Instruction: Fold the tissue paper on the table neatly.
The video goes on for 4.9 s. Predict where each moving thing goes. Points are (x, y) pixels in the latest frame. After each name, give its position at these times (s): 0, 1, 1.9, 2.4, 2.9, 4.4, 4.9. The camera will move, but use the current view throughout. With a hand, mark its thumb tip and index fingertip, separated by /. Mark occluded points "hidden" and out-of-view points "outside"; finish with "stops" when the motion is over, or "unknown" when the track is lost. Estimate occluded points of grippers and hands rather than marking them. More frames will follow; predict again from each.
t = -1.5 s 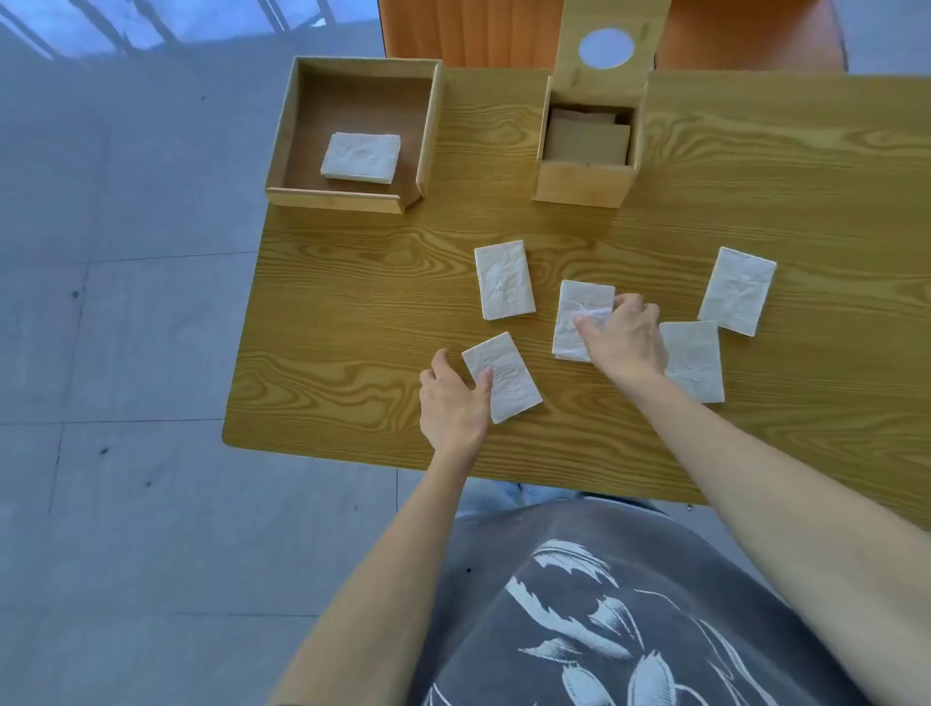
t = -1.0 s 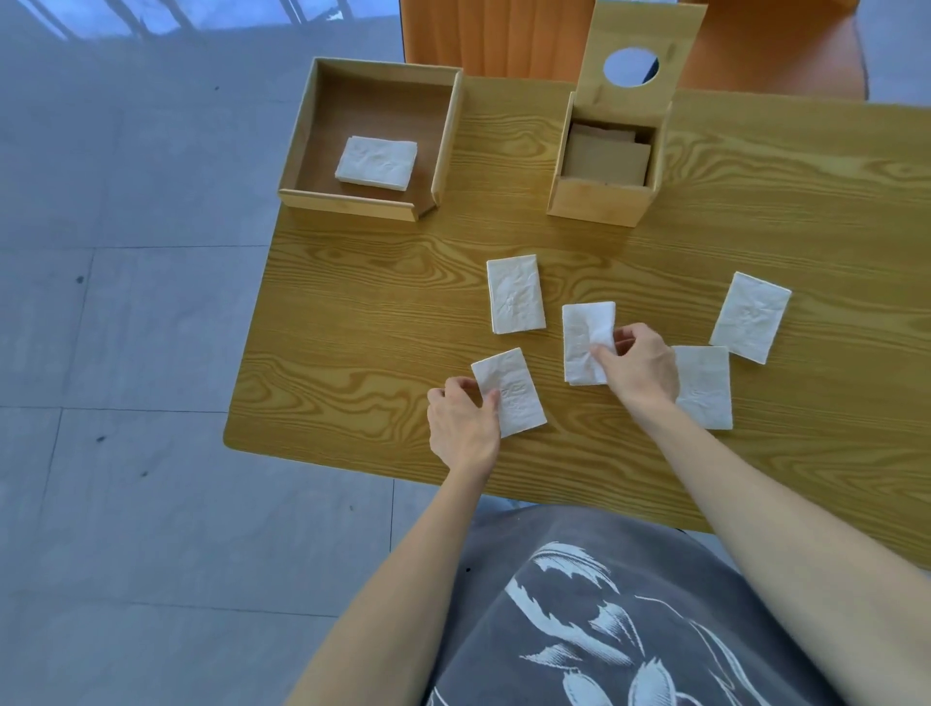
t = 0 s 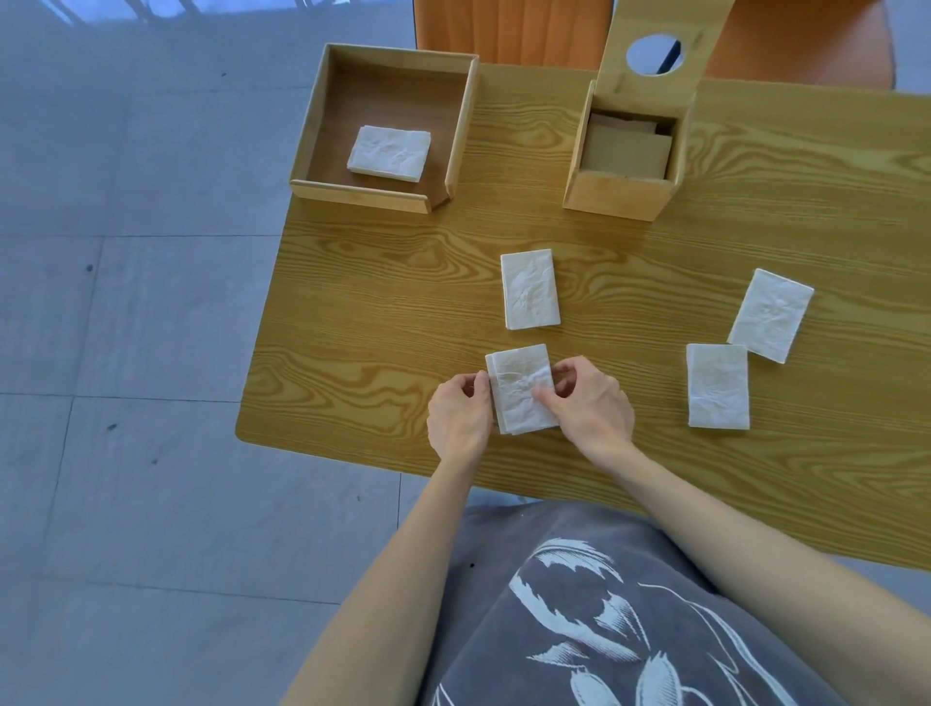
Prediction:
folded white tissue: (518, 393) (491, 378) (496, 366) (524, 375) (536, 383) (632, 367) (633, 369)
folded white tissue: (522, 387) (493, 375) (498, 364) hidden hidden hidden hidden
folded white tissue: (529, 288) (529, 288) (556, 305) (530, 374) (540, 381) (630, 368) (630, 369)
folded white tissue: (717, 386) (717, 386) (717, 386) (717, 386) (717, 386) (708, 386) (711, 356)
left hand: (479, 369)/(479, 376) (476, 372)/(475, 366) (471, 354)/(473, 350) (495, 358)/(505, 356) (511, 363)/(512, 363) (623, 361)/(611, 353) (617, 357)/(614, 351)
right hand: (538, 379)/(556, 371) (551, 306)/(560, 304) (572, 310)/(582, 303) (549, 380)/(556, 373) (555, 383)/(563, 380) (726, 374)/(745, 381) (728, 351)/(733, 346)

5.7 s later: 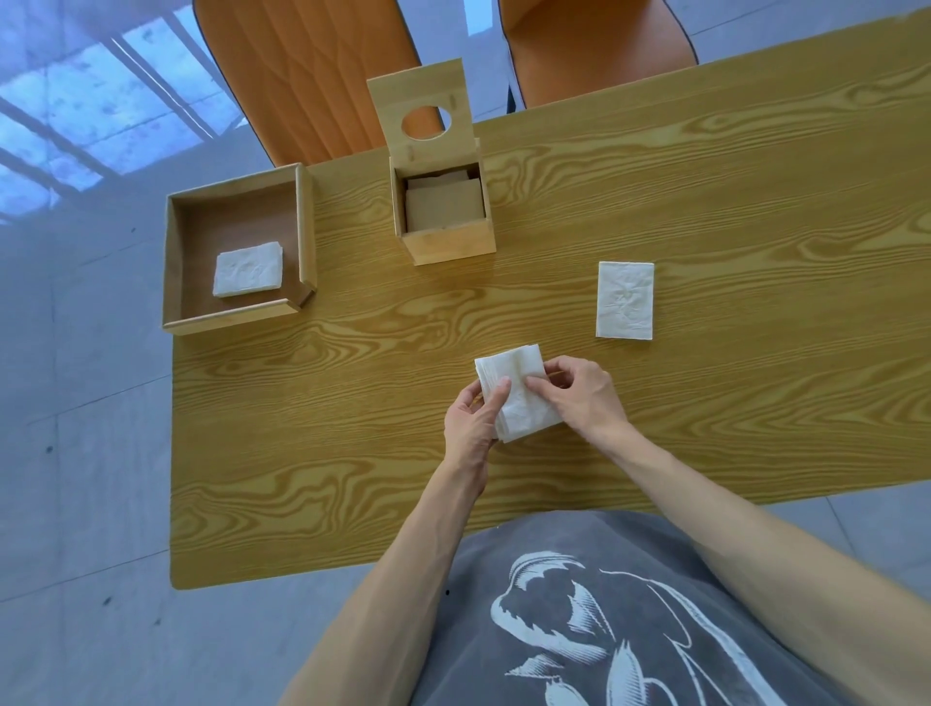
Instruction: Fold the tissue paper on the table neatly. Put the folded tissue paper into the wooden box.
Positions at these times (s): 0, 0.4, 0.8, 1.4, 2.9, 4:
folded white tissue: (516, 393) (517, 388) (522, 377) (517, 378) (496, 374) (475, 360)
folded white tissue: (626, 300) (626, 300) (626, 299) (613, 306) (498, 374) hidden
left hand: (511, 380)/(499, 378) (514, 385)/(493, 374) (508, 367)/(501, 359) (502, 371)/(492, 365) (490, 385)/(484, 367) (452, 372)/(454, 354)
right hand: (527, 377)/(533, 375) (536, 362)/(551, 358) (632, 295)/(655, 293) (617, 307)/(639, 308) (507, 379)/(525, 343) (500, 359)/(492, 344)

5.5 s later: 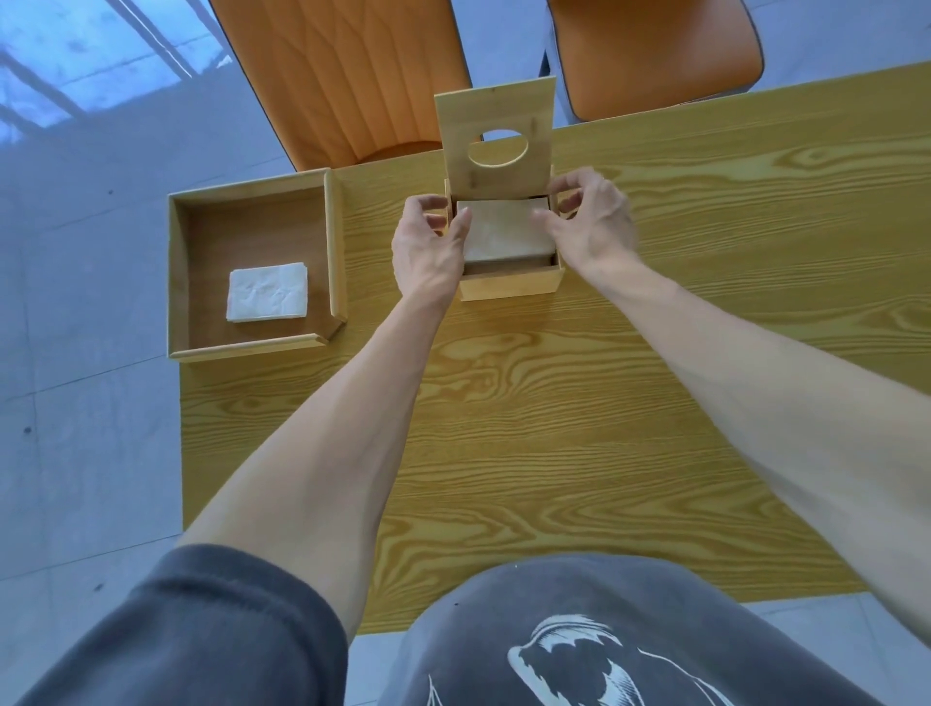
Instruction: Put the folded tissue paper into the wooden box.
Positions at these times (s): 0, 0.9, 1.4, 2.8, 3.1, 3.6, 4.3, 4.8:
stack of white tissues: (268, 293) (268, 293) (255, 297) (252, 302) (255, 310) (262, 292) (450, 305) (502, 239)
left hand: (468, 204)/(446, 201) (236, 281)/(239, 279) (202, 274)/(197, 270) (243, 324)/(238, 291) (242, 328)/(241, 313) (242, 295)/(244, 286) (418, 289)/(419, 284) (458, 222)/(458, 220)
right hand: (537, 206)/(555, 187) (331, 252)/(351, 251) (257, 281)/(270, 270) (270, 294)/(264, 281) (281, 304)/(276, 290) (296, 290)/(298, 268) (487, 297)/(494, 264) (540, 221)/(552, 209)

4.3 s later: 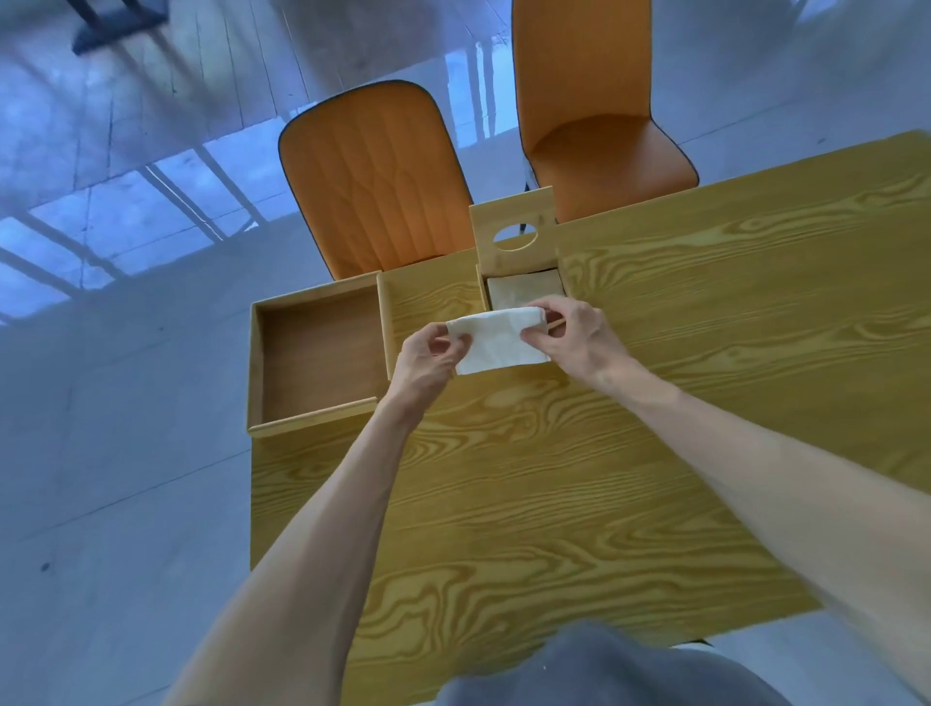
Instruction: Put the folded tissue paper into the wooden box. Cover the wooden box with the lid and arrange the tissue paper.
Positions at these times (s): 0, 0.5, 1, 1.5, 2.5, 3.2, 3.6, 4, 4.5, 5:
stack of white tissues: (498, 339) (529, 291) (530, 291) (528, 288) (528, 288) (528, 288) (528, 288) (528, 288) (523, 289) (518, 290)
wooden lid with oval hole: (515, 234) (515, 234) (515, 234) (515, 234) (521, 250) (527, 289) stops
left hand: (470, 332)/(468, 332) (493, 285)/(491, 286) (495, 288)/(482, 279) (493, 272)/(471, 262) (485, 244)/(491, 261) (499, 311)/(479, 287) (501, 319)/(482, 295) stops
right hand: (526, 331)/(526, 308) (555, 277)/(562, 270) (551, 278)/(563, 265) (555, 242)/(568, 238) (555, 224)/(554, 241) (564, 296)/(568, 269) (564, 304)/(567, 274) (523, 284)/(524, 280) (515, 275)/(521, 283) (519, 282)/(523, 279)

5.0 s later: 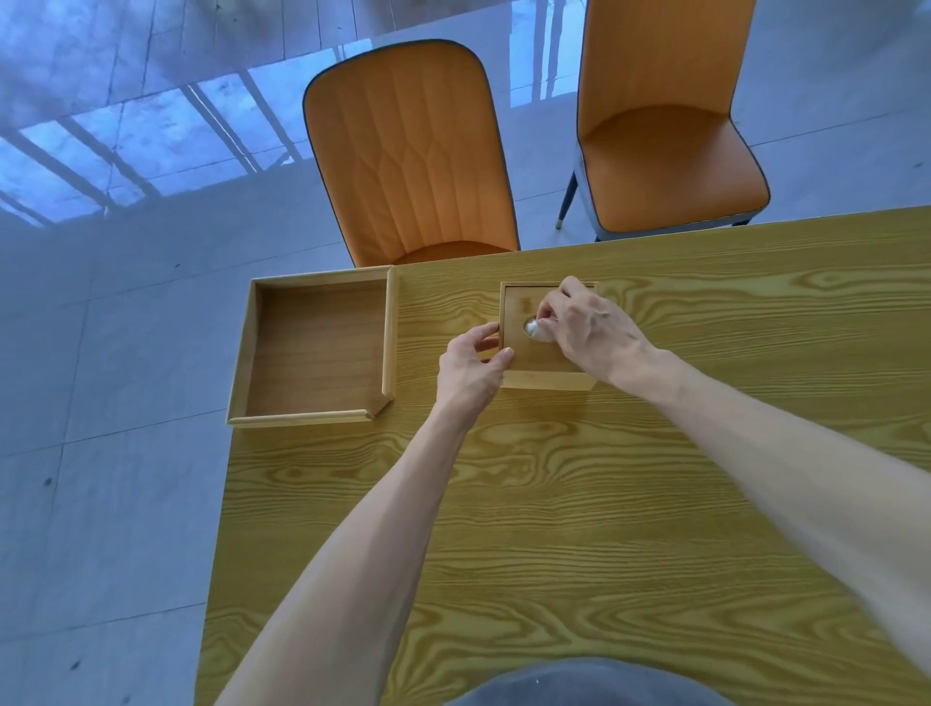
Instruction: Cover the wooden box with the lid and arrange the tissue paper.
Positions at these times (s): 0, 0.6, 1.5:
right hand: (541, 319)/(547, 314) (536, 327)/(546, 318) (555, 309)/(560, 294)

